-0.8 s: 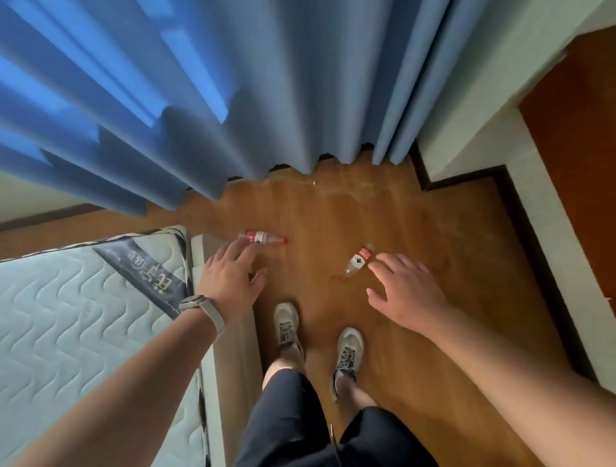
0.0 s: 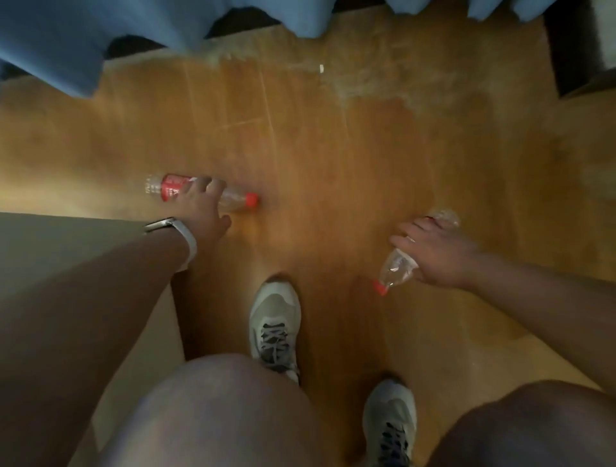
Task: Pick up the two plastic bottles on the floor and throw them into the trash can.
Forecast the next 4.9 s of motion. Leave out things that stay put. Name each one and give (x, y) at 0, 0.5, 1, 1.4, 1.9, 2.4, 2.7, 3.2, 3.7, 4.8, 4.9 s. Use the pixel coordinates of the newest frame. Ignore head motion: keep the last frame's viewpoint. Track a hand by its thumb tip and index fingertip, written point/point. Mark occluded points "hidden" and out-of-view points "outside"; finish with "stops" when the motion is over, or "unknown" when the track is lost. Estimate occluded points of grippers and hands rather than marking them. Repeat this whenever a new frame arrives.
clear plastic bottle with red cap: (200, 192) (201, 194) (225, 206) (222, 217) hidden hidden hidden hidden hidden hidden hidden
clear plastic bottle with red cap: (416, 250) (411, 242) (397, 245) (526, 283) hidden hidden hidden hidden hidden hidden hidden
left hand: (226, 221)/(222, 185) (214, 214)/(217, 186) (241, 226)/(236, 181) (253, 258)/(233, 164) unknown
right hand: (417, 275)/(395, 245) (400, 263)/(387, 241) (377, 259)/(385, 216) (480, 314)/(515, 223) unknown

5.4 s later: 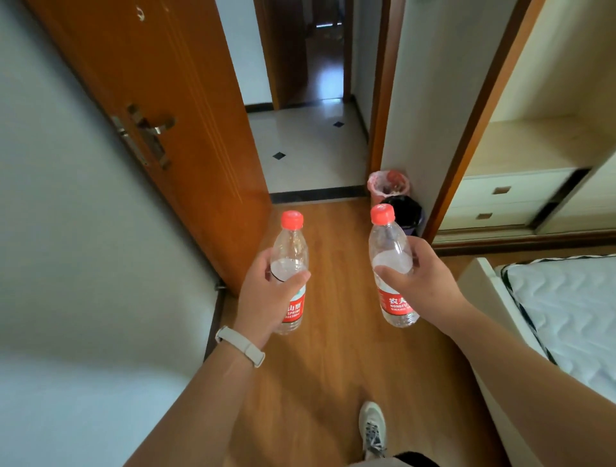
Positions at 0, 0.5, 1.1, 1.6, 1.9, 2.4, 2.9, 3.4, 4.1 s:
clear plastic bottle with red cap: (289, 273) (337, 202) (306, 143) (280, 119) (296, 114) (331, 82) (357, 73) (370, 79) (384, 142)
clear plastic bottle with red cap: (393, 267) (430, 206) (376, 152) (338, 125) (348, 120) (375, 93) (397, 89) (399, 95) (401, 152)
left hand: (308, 269)/(285, 249) (354, 200)/(333, 184) (318, 141)/(306, 132) (289, 116)/(282, 111) (304, 110)/(297, 108) (337, 79)/(331, 76) (361, 72)/(358, 69) (373, 78)/(373, 77) (386, 143)/(387, 141)
right hand: (374, 265)/(397, 237) (415, 201)/(432, 183) (363, 148)/(381, 138) (328, 121)/(345, 114) (341, 115)/(356, 113) (369, 87)/(382, 88) (392, 84)/(404, 85) (395, 90)/(408, 94) (398, 148)/(407, 153)

